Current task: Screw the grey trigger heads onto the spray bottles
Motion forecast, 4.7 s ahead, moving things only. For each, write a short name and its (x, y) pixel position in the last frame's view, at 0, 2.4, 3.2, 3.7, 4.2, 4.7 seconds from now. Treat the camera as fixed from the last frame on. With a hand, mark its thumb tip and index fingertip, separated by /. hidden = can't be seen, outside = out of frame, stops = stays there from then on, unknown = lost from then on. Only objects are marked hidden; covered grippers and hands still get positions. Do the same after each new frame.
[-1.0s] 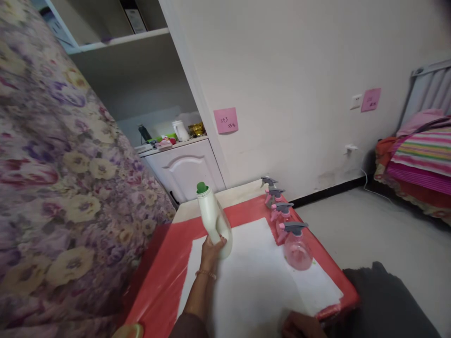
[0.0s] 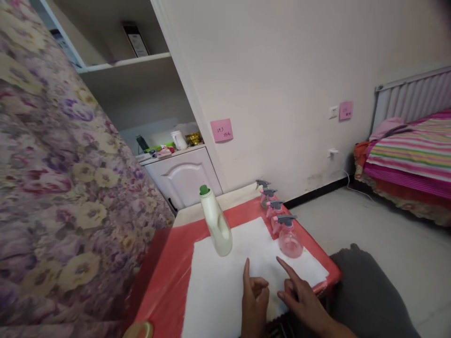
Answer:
white detergent jug with green spout: (216, 223) (216, 217) (219, 242) stops
left hand: (266, 284)/(246, 259) (223, 226)/(217, 225) (228, 259)/(222, 257) (232, 264)/(227, 263) (233, 265)/(228, 264) (229, 269)/(225, 262)
right hand: (279, 289)/(278, 258) (275, 284)/(288, 288) (274, 286)/(287, 296) (274, 287)/(286, 298) (273, 285)/(286, 295) (282, 266)/(292, 279)

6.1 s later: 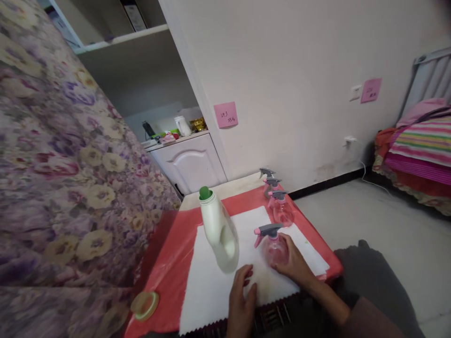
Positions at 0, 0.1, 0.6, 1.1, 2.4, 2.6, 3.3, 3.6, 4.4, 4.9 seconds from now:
round pink spray bottle: (276, 252) (272, 257) stops
grey trigger head with pink nozzle: (268, 230) (263, 235) (259, 239) (258, 235) stops
left hand: (254, 282)/(252, 268) (265, 284)/(258, 263) (267, 282)/(259, 260) (261, 266)/(256, 248) (268, 244)/(265, 240) stops
right hand: (275, 263)/(277, 235) (271, 270)/(272, 241) (270, 276)/(268, 241) (269, 270)/(271, 241) (267, 259)/(270, 242) (267, 260)/(270, 242) (268, 268)/(268, 244) (267, 271)/(264, 241) (267, 267)/(270, 244) (267, 266)/(270, 244)

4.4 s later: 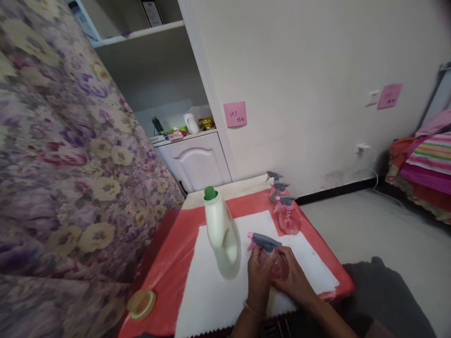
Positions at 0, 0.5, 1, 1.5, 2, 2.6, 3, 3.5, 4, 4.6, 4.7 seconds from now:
grey trigger head with pink nozzle: (264, 242) (264, 242) (263, 239) (260, 238) (252, 233) (253, 236) (247, 263) (184, 259) (195, 268) (207, 268) (207, 268)
left hand: (275, 253)/(271, 245) (274, 253)/(269, 246) (272, 253)/(267, 243) (272, 251)/(268, 245) (263, 246)/(256, 233) (263, 248)/(257, 235) (251, 275)/(250, 256) (179, 268)/(185, 255) (184, 281)/(192, 271) (192, 283)/(203, 269) (191, 283)/(202, 268)

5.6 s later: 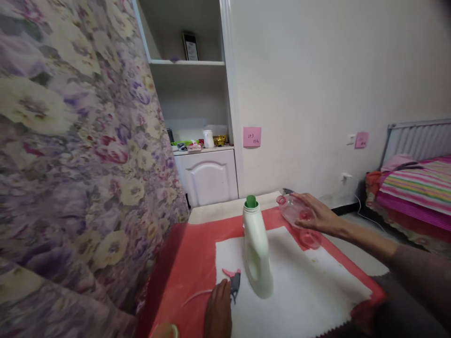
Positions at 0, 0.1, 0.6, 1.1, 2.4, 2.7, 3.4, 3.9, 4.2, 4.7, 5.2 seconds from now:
round pink spray bottle: (296, 212) (290, 204) (272, 192) (269, 190) stops
right hand: (297, 221)/(291, 195) (292, 214)/(284, 191) (281, 200)/(267, 181) (281, 197)/(264, 180) (280, 192)/(262, 179) stops

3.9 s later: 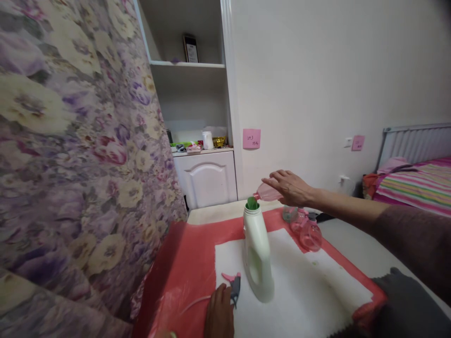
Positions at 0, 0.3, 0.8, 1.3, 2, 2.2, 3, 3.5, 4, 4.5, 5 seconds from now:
round pink spray bottle: (270, 192) (269, 191) (269, 190) (268, 190) (267, 190) (267, 190) (265, 189) (262, 189) (258, 189) stops
right hand: (282, 196)/(263, 181) (282, 195)/(263, 181) (282, 194)/(262, 181) (282, 193)/(261, 182) (282, 190)/(260, 181) (282, 190)/(260, 181) (277, 187)/(257, 182) (269, 186)/(253, 182) (262, 192)/(250, 189) (260, 192)/(253, 190) (263, 188)/(252, 188)

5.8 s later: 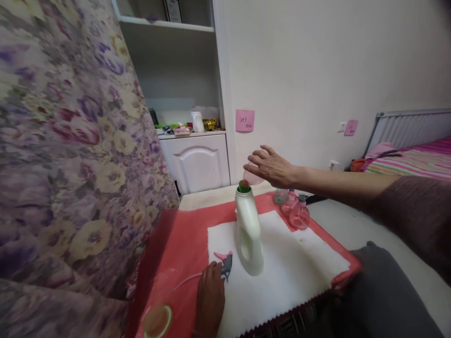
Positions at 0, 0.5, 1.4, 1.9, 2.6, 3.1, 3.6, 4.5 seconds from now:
round pink spray bottle: (254, 174) (274, 195) (291, 249) (300, 253) (299, 256) stops
grey trigger head with pink nozzle: (226, 264) (227, 263) (225, 261) (227, 248) (277, 209) (285, 212) (293, 228) (294, 232)
left hand: (218, 278)/(221, 266) (218, 275)/(221, 264) (214, 276)/(220, 266) (230, 259)/(218, 249) (292, 217)/(284, 218) (303, 218)/(288, 214) (305, 234)/(289, 223) (307, 238)/(296, 234)
right hand: (264, 170)/(246, 169) (280, 205)/(272, 183) (293, 265)/(288, 237) (305, 268)/(296, 237) (306, 273)/(296, 240) stops

